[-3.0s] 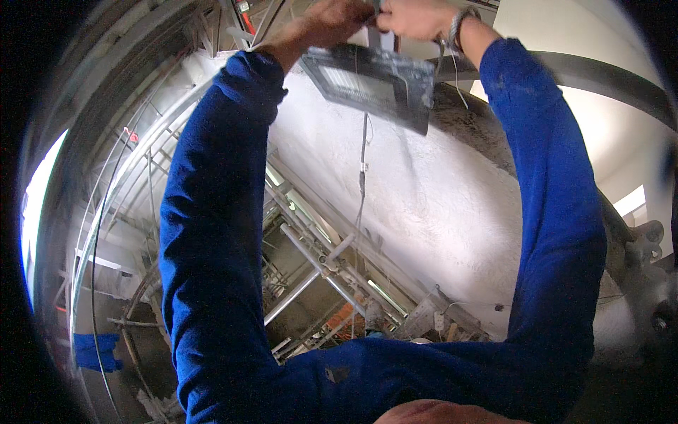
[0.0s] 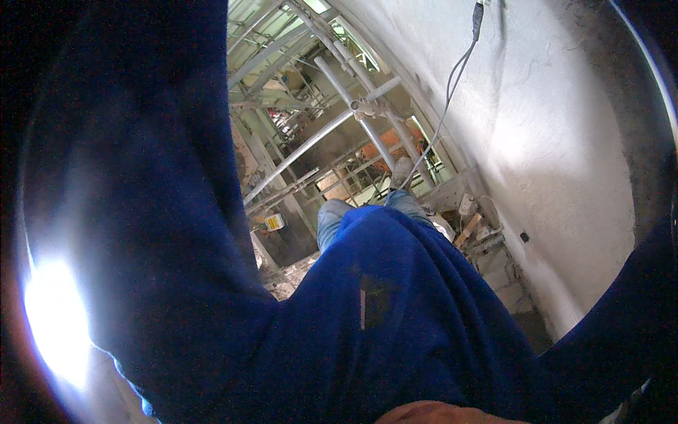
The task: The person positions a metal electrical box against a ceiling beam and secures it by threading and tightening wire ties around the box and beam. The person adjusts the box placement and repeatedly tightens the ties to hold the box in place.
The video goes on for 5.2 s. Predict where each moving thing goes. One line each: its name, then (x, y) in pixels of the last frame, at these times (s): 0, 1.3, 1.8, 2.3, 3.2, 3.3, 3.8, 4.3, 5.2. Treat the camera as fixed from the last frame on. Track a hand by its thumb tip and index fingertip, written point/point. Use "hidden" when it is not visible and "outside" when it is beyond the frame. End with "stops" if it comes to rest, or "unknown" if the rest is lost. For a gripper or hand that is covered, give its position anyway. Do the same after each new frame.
thin tie wire: hidden hidden hidden (602, 26) (614, 28) (611, 29) (612, 53) (610, 45) (613, 34)

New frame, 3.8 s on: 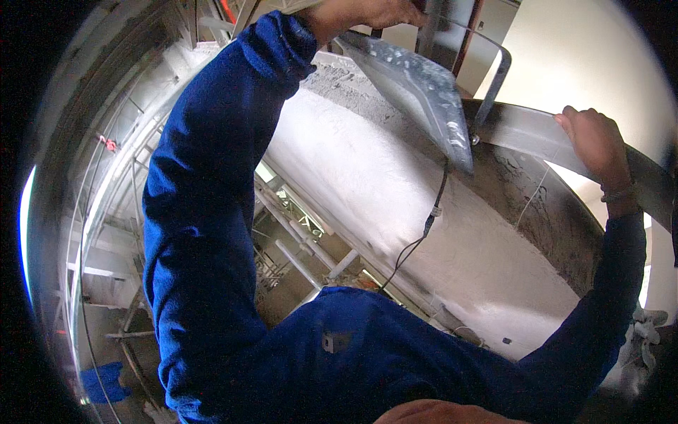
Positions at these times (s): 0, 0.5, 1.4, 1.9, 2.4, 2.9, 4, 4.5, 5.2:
flat metal floodlight with bracket and cord: (415, 93) (408, 101) (357, 109) (359, 113) (322, 100) (317, 86) (388, 89) stops
thin tie wire: (536, 191) (534, 186) (536, 175) (534, 177) (534, 177) (533, 174) (535, 165) (520, 128) (521, 94)
left hand: (422, 24)/outside (399, 22)/(413, 20) (396, 25)/(417, 28) (439, 54)/(430, 62) (380, 39)/(382, 36) (371, 30)/(367, 23) (424, 6)/outside (429, 11)/(429, 6) (421, 12)/(428, 6)
right hand: (560, 115)/(571, 120) (557, 114)/(569, 119) (556, 111)/(568, 116) (555, 110)/(567, 114) (556, 110)/(568, 116) (556, 110)/(569, 116) (556, 112)/(567, 118) (534, 55)/(532, 57) outside

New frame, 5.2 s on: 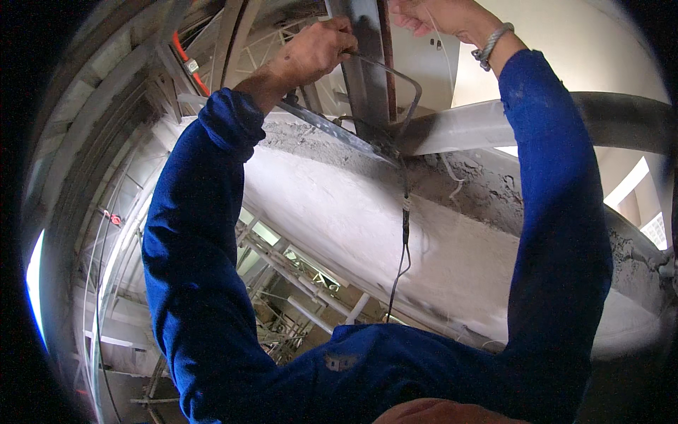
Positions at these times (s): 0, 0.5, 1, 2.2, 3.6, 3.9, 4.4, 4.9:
flat metal floodlight with bracket and cord: (341, 134) (340, 135) (340, 135) (340, 129) (351, 126) (360, 125) (357, 124) (355, 127)
thin tie wire: (453, 95) (436, 102) (419, 101) (434, 140) (409, 187) (436, 166) (445, 168) (438, 169)
left hand: (345, 55)/(350, 48) (344, 52)/(354, 26) (339, 51)/(325, 15) (361, 58)/(370, 10) (340, 57)/(325, 47) (346, 59)/(330, 46) (354, 62)/(332, 47) (352, 59)/(331, 47)
right hand: (391, 9)/(392, 17) outside/(398, 8) outside (382, 13)/(379, 17) (350, 68)/(340, 63) (340, 90)/(341, 88) (300, 65)/(304, 63) (330, 90)/(327, 83)

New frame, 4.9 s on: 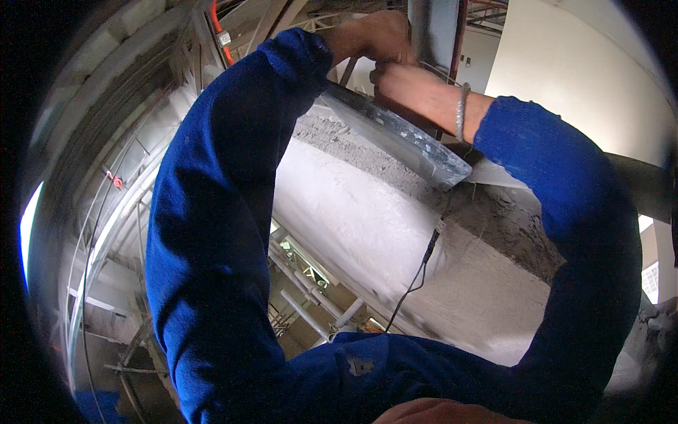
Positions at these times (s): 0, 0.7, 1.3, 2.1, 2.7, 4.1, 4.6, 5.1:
thin tie wire: (471, 196) (462, 50) (422, 52) (439, 69) (439, 73) (413, 70) (405, 66) (427, 68)
left hand: (409, 68)/(388, 50) (398, 66)/(397, 50) (408, 69)/(408, 54) (404, 68)/(394, 60) (408, 72)/(393, 65) (399, 69)/(394, 56) (394, 68)/(388, 54) (403, 69)/(405, 57)
right hand: (379, 94)/(376, 85) (509, 42)/(535, 36) (468, 28)/(474, 35) (421, 17)/(411, 20) (416, 21)/(408, 24) (424, 85)/(419, 80) (413, 89)/(417, 80) (417, 38)/(438, 58)

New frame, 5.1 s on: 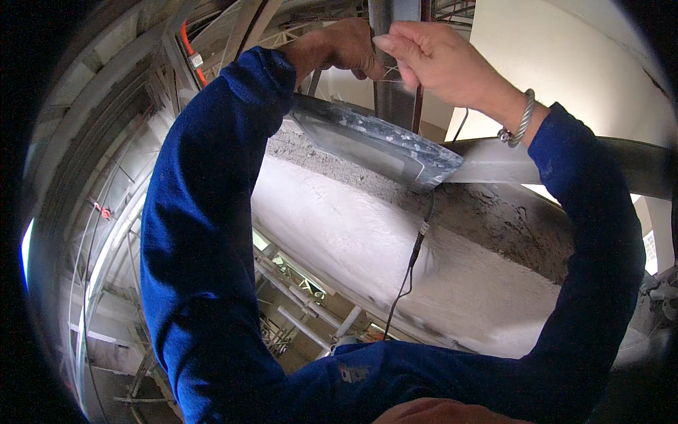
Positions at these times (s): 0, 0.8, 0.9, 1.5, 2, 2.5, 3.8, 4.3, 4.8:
flat metal floodlight with bracket and cord: (376, 142) (376, 145) (373, 144) (373, 143) (356, 148) (354, 146) (351, 151) stops
thin tie wire: (392, 74) (396, 71) (400, 71) (408, 62) (407, 54) (407, 53) hidden hidden (383, 64)
left hand: (371, 76)/(373, 64) (368, 76)/(356, 68) (368, 77)/(358, 69) (368, 76)/(366, 59) (353, 71)/(357, 55) (360, 81)/(364, 59) (369, 73)/(361, 54) (377, 70)/(373, 51) (372, 69)/(375, 28)
right hand: (378, 46)/(402, 63) (390, 114)/(394, 113) (391, 127)/(400, 125) (436, 52)/(462, 45) (447, 31)/(477, 36) outside/(513, 2) unknown

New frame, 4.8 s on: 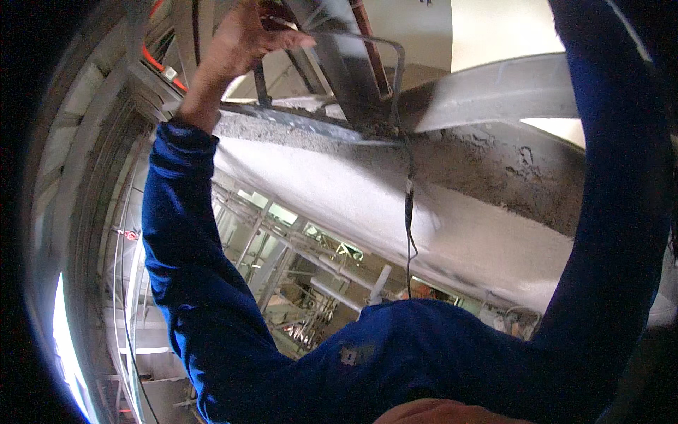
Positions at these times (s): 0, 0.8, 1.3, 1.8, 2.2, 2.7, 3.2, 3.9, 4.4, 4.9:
flat metal floodlight with bracket and cord: (309, 125) (305, 128) (308, 121) (313, 117) (314, 123) (309, 124) (302, 117) (316, 118) (327, 121) (324, 120)
thin tie wire: (328, 21) outside (362, 10) (365, 23) (367, 40) (441, 64) (327, 25) (361, 20) (361, 20) (355, 17)
left hand: (303, 33)/outside (322, 46)/(366, 12) (304, 37)/(353, 1) (306, 31)/outside (298, 39)/outside (302, 41)/outside (318, 23)/outside (307, 36)/(347, 2) (316, 32)/outside (310, 33)/(341, 1)
right hand: outside outside outside (417, 38)/(429, 7) (419, 215)/(423, 203) (505, 171)/(501, 161) (326, 81)/(317, 80) (284, 94)/(294, 90) (278, 85)/(282, 82) (296, 91)/(301, 82)

